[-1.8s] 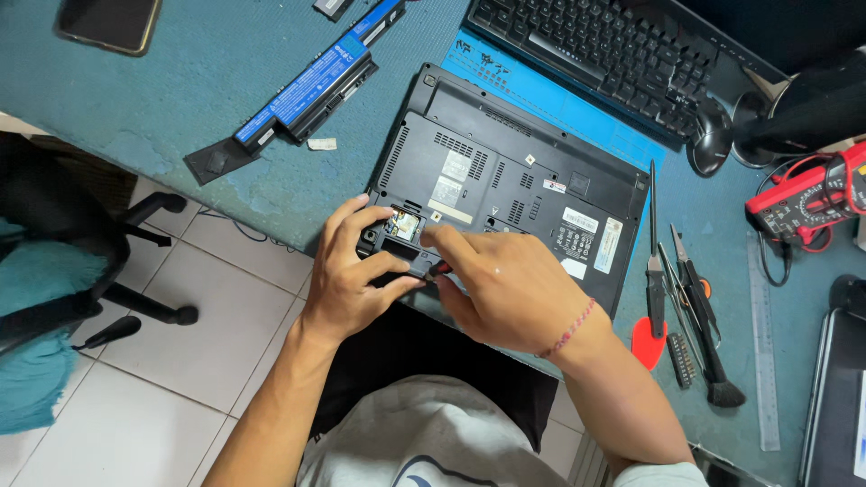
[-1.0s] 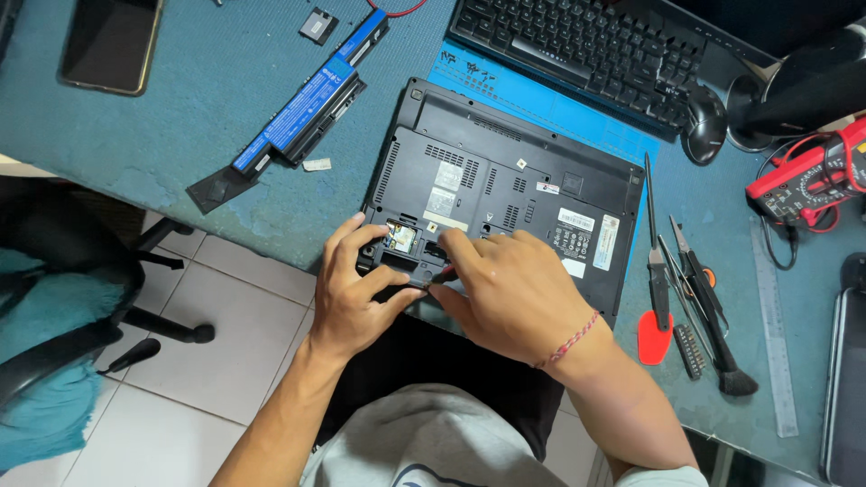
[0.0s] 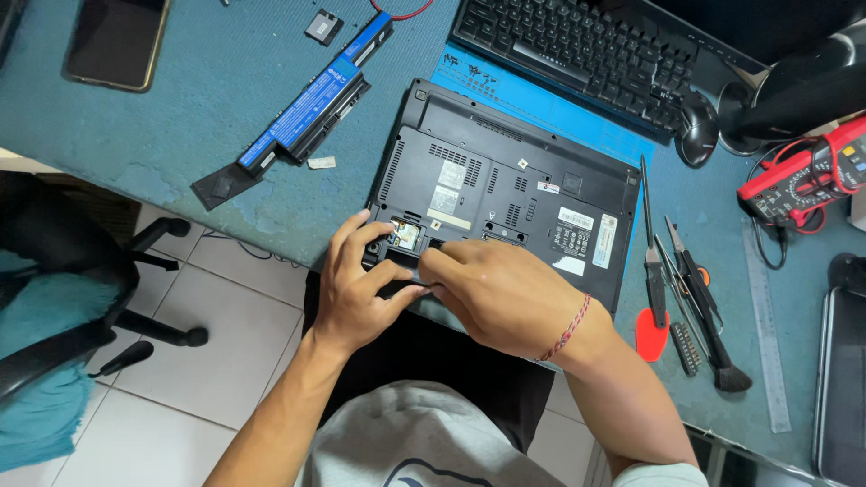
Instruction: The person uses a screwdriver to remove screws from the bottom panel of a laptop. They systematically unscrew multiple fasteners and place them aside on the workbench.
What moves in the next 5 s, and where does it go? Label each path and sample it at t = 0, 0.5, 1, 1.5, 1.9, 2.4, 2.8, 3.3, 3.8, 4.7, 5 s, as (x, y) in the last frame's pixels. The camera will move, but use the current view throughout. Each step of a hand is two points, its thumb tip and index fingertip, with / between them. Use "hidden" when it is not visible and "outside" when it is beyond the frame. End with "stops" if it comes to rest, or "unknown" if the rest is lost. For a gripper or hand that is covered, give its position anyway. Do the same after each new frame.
black and red precision screwdriver: hidden hidden hidden hidden hidden hidden hidden (460, 264) (488, 305) (493, 340) (526, 327)
left hand: (426, 282)/(405, 275) (423, 280)/(405, 272) (427, 282)/(401, 270) (424, 281)/(392, 272) (426, 280)/(383, 264) (426, 279)/(384, 269) (427, 277)/(394, 267) (427, 281)/(398, 262) (455, 312)/(448, 294) (454, 340)/(452, 337) (445, 323)/(445, 316)
right hand: (437, 288)/(435, 280) (439, 275)/(470, 266) (435, 275)/(464, 261) (443, 282)/(469, 270) (450, 288)/(453, 280) (443, 281)/(463, 270) (443, 286)/(451, 270) (460, 277)/(462, 261) (512, 315)/(511, 315) (519, 346)/(512, 354) (553, 337)/(553, 334)

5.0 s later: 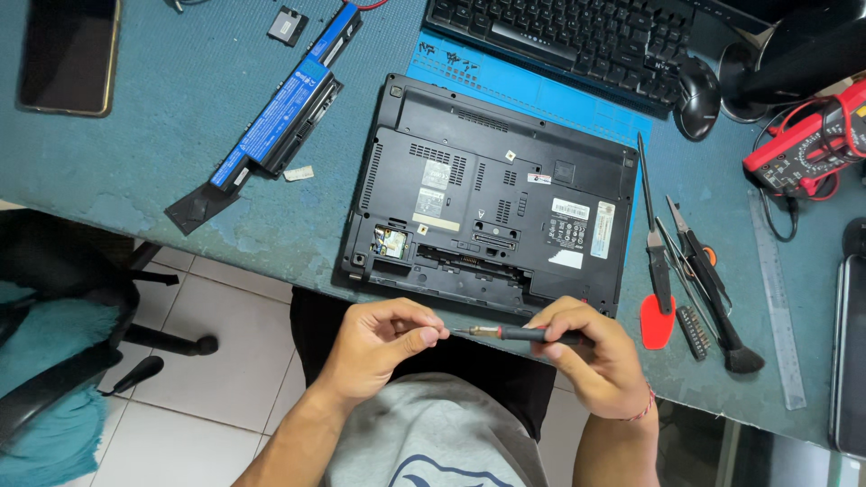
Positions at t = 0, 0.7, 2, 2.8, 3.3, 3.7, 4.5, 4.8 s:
black and red precision screwdriver: (521, 334) (506, 333) (478, 327) (393, 270) (362, 276) (369, 272) hidden hidden
left hand: (437, 335)/(437, 328) (439, 340)/(437, 329) (416, 342)/(410, 335) (388, 286)/(368, 257) (379, 287)/(347, 238) (383, 290)/(348, 242) (375, 285)/(359, 255) (376, 285)/(358, 255)
right hand: (550, 343)/(549, 340) (534, 344)/(533, 336) (493, 332)/(506, 315) (391, 272)/(383, 238) (361, 281)/(347, 254) (359, 282)/(351, 254) (355, 294)/(379, 277) (350, 288)/(388, 284)

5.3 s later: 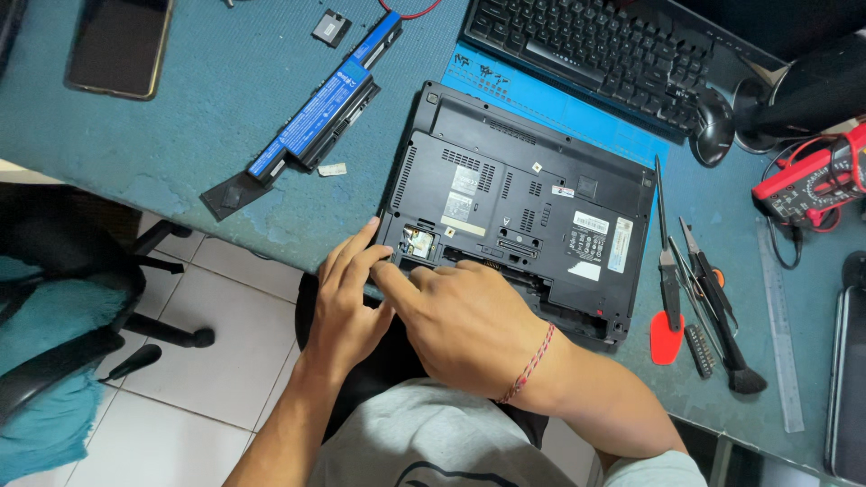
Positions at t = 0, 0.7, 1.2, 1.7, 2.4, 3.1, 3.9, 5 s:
black and red precision screwdriver: hidden hidden hidden hidden hidden (565, 257) (512, 258) (595, 274)
left hand: (397, 280)/(390, 251) (407, 281)/(387, 251) (415, 285)/(390, 252) (413, 285)/(390, 253) (401, 286)/(392, 250) (448, 287)/(420, 244) (475, 304)/(466, 275) (508, 316)/(499, 284)
right hand: (407, 314)/(398, 294) (417, 294)/(414, 272) (424, 286)/(422, 264) (421, 289)/(424, 272) (405, 286)/(430, 273) (570, 266)/(583, 251) (509, 264)/(512, 254) (588, 268)/(601, 263)

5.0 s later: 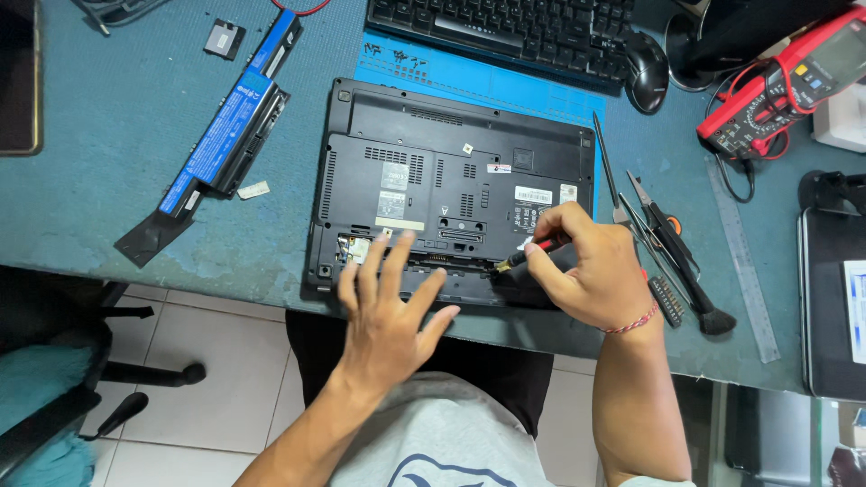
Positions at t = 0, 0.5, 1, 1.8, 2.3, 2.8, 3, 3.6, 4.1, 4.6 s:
black and red precision screwdriver: (533, 250) (524, 253) (517, 264) (498, 257) (497, 157) (470, 64) (469, 60) (508, 153) (531, 268) (546, 275)
left hand: (457, 307)/(443, 277) (490, 309)/(486, 278) (485, 307)/(485, 278) (440, 279)/(440, 281) (334, 155)/(314, 135) (330, 166)/(323, 150) (330, 164)/(324, 150) (393, 201)/(376, 161) (487, 277)/(473, 231) (489, 262)/(490, 250)
right hand: (525, 245)/(537, 238) (521, 247)/(528, 244) (522, 277)/(524, 266) (497, 250)/(513, 251) (500, 161)/(505, 148) (472, 64)/(475, 61) (470, 61)/(471, 60) (532, 151)/(520, 148) (554, 271)/(543, 262) (561, 283)/(556, 273)

